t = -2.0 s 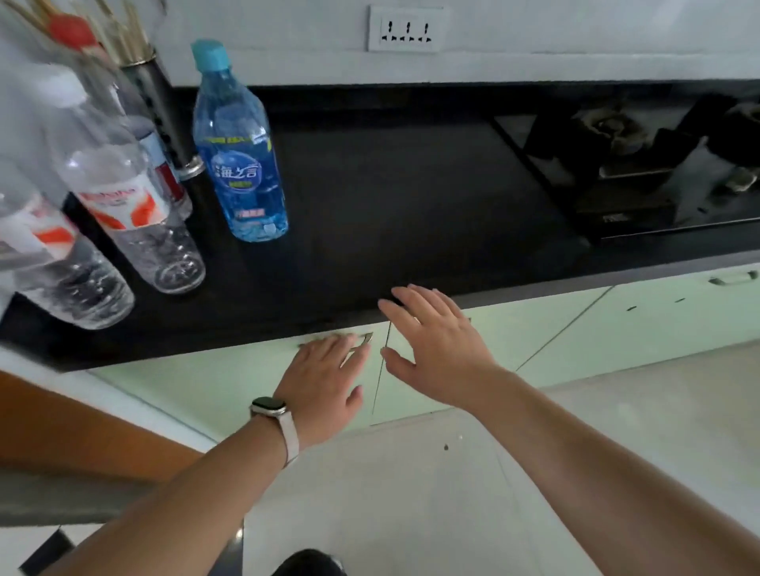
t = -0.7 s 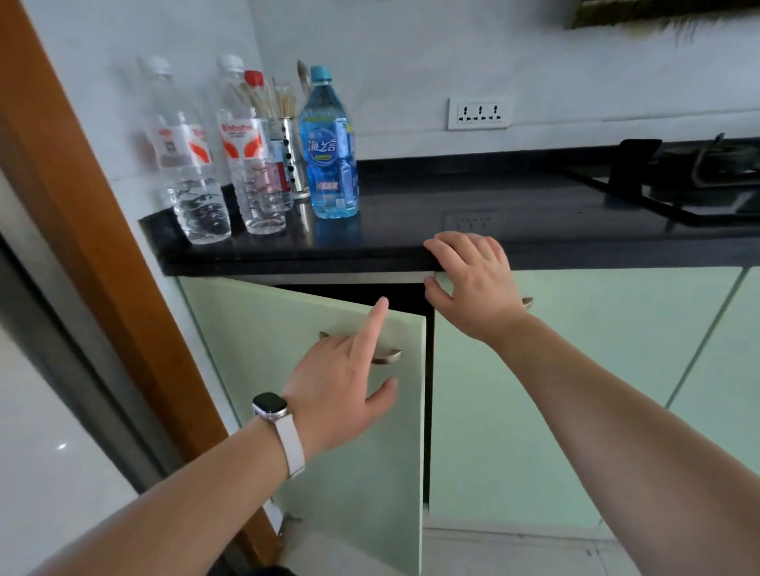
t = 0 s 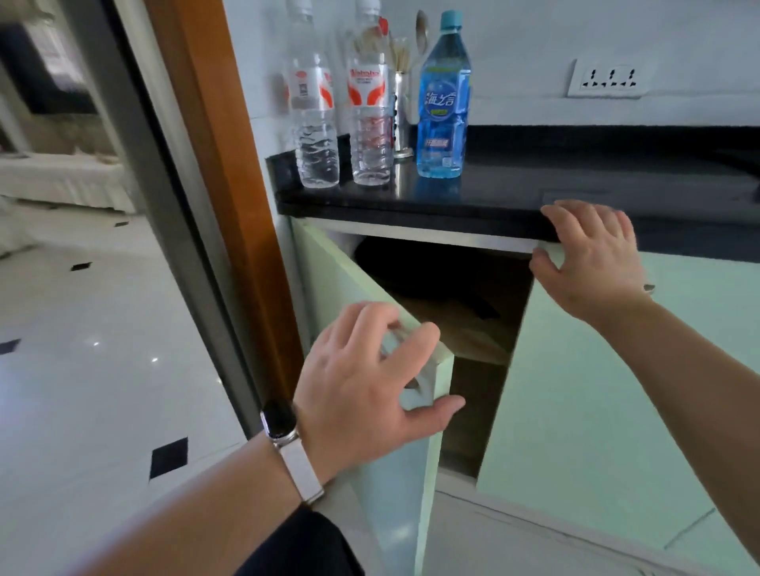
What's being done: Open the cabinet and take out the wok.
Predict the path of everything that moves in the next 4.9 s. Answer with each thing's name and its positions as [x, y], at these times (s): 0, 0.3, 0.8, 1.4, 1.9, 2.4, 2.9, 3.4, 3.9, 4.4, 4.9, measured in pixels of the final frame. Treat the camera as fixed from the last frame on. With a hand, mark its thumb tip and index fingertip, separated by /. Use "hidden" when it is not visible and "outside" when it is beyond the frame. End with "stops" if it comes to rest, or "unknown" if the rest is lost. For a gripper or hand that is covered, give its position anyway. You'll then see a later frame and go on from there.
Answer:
light green cabinet door: [366, 398] [337, 407] [285, 394] [239, 384] [243, 374] stops
black wok with long handle: [422, 267] [422, 267] [422, 267] [422, 267] [422, 267] [422, 267] [422, 267] [414, 275] [415, 277] [407, 283] [398, 299]
left hand: [459, 389]/[426, 329] [375, 415]/[358, 355] unknown

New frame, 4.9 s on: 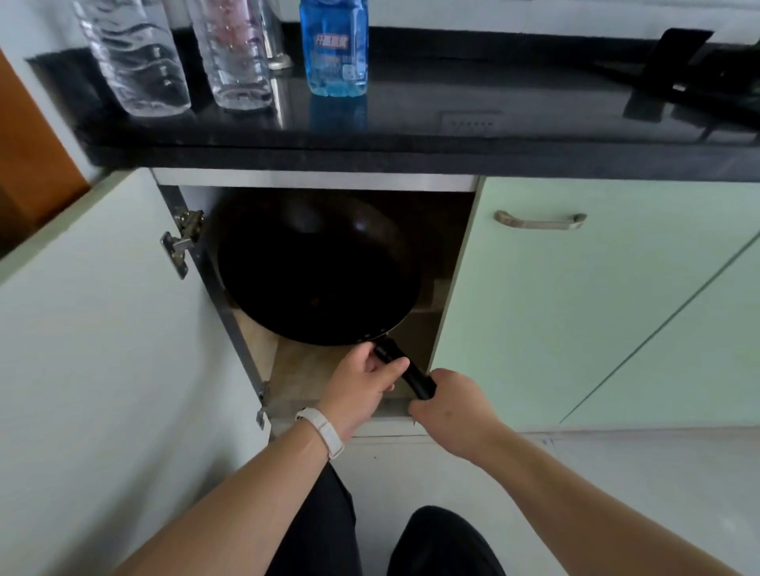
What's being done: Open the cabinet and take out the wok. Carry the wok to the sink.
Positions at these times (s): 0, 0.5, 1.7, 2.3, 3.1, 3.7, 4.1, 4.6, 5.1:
black wok with long handle: [316, 268] [324, 305] hidden hidden hidden hidden hidden hidden hidden
left hand: [405, 357]/[399, 355] [431, 410]/[423, 412] unknown
right hand: [420, 403]/[425, 404] [458, 457]/[463, 456] unknown

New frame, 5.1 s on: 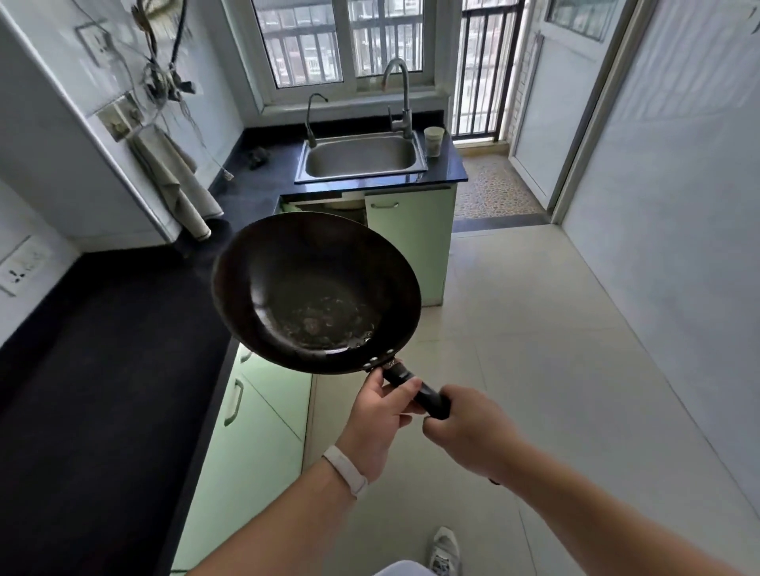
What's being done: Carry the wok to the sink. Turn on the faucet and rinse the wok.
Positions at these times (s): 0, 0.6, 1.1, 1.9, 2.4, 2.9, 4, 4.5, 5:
black wok with long handle: [316, 293] [378, 198] [383, 132] [392, 107] [385, 102] [364, 112] [367, 143] [372, 153] [372, 147]
left hand: [417, 384]/[413, 373] [448, 263]/[444, 260] [437, 180]/[434, 177] [438, 141]/[436, 141] [432, 129]/[429, 134] [408, 131]/[408, 132] [391, 147]/[392, 153] [381, 143]/[379, 147] [384, 111]/[382, 111]
right hand: [432, 418]/[437, 421] [455, 283]/[465, 283] [444, 186]/[448, 184] [448, 146]/[454, 142] [442, 134]/[445, 134] [416, 135]/[418, 138] [408, 155]/[410, 157] [413, 159]/[415, 164] [403, 151]/[408, 154]

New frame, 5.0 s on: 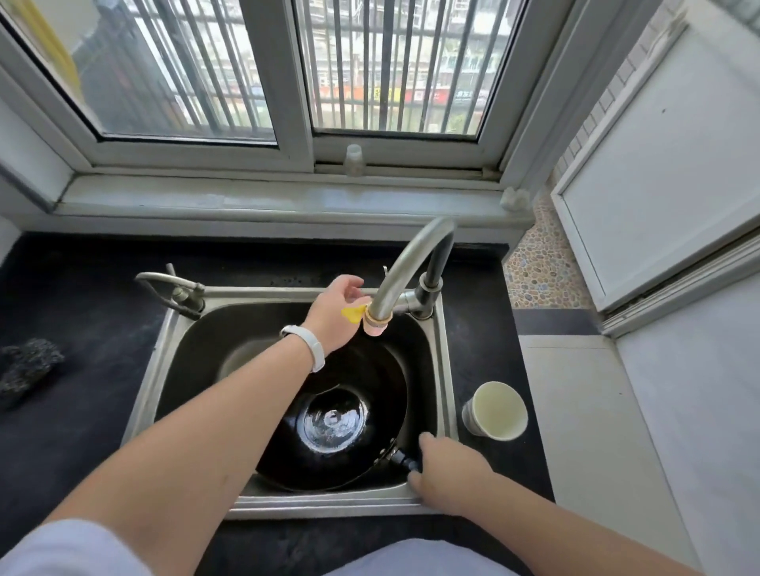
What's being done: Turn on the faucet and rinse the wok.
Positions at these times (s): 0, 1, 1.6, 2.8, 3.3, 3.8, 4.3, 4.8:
black wok with long handle: [327, 410] [327, 412] [326, 413] [286, 400] [279, 398] [277, 401] [292, 413] [294, 396]
left hand: [371, 305]/[366, 290] [367, 317]/[378, 296] [336, 342]/[338, 310] [401, 480]/[396, 489] [416, 455]/[409, 450] [419, 450]/[414, 452] [420, 461]/[417, 467] [422, 448]/[420, 441]
right hand: [409, 468]/[421, 455] [424, 492]/[429, 472] [430, 493]/[437, 486] [417, 503]/[428, 508] [420, 491]/[442, 491] [444, 489]/[444, 484] [443, 502]/[446, 498] [442, 492]/[448, 485]

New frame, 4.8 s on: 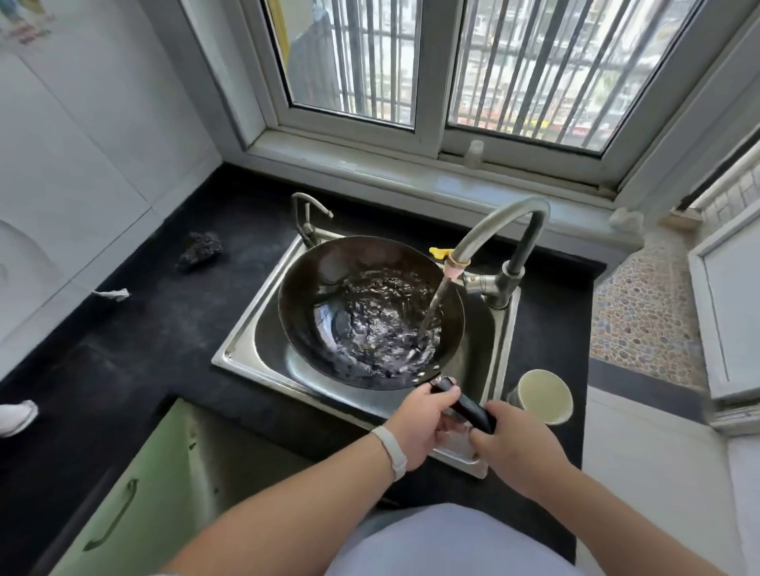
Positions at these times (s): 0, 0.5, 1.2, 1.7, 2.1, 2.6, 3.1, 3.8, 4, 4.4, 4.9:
black wok with long handle: [372, 312] [377, 287] [381, 311] [365, 324] [357, 315] [367, 297] [385, 313] [393, 331] [395, 335] [403, 331] [394, 331]
left hand: [461, 392]/[461, 389] [461, 374]/[461, 367] [465, 375]/[471, 376] [443, 390]/[442, 392] [429, 387]/[423, 391] [429, 365]/[445, 377] [442, 370]/[441, 380] [431, 361]/[424, 381] [436, 358]/[423, 380] [453, 372]/[441, 385] [454, 380]/[441, 387]
right hand: [468, 430]/[474, 429] [464, 406]/[473, 406] [474, 401]/[480, 401] [451, 422]/[455, 425] [436, 425]/[439, 432] [437, 418]/[433, 416] [450, 416]/[448, 421] [424, 419]/[422, 418] [420, 408]/[416, 413] [443, 431]/[449, 430] [447, 440]/[451, 412]

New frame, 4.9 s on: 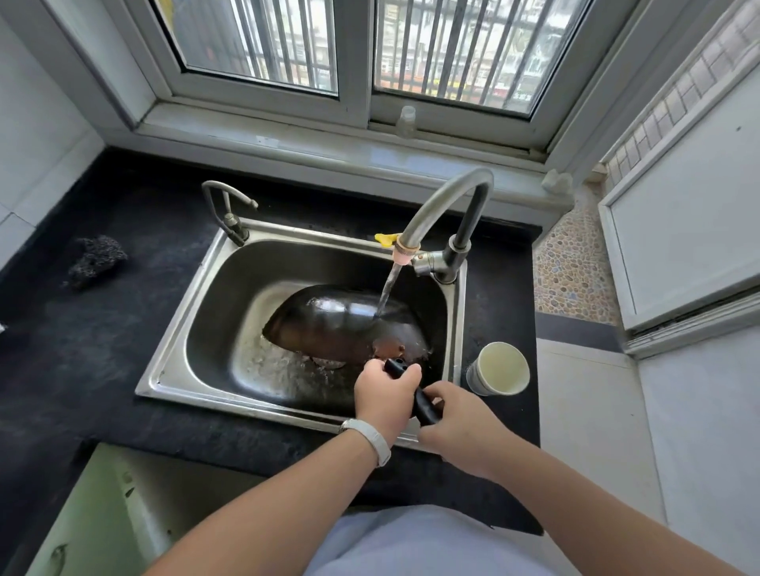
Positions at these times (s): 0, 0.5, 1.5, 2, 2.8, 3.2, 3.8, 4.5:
black wok with long handle: [347, 328] [339, 326] [360, 310] [353, 308] [359, 315] [362, 324] [321, 341] [313, 333]
left hand: [416, 369]/[404, 378] [411, 365]/[399, 373] [432, 363]/[418, 368] [423, 361]/[410, 361] [436, 372]/[423, 369] [435, 380]/[422, 375] [395, 388]/[384, 389] [392, 365]/[397, 380]
right hand: [418, 435]/[417, 404] [416, 429]/[412, 391] [436, 427]/[432, 389] [414, 416]/[422, 387] [432, 432]/[435, 398] [431, 443]/[434, 404] [406, 451]/[403, 419] [404, 443]/[403, 412]

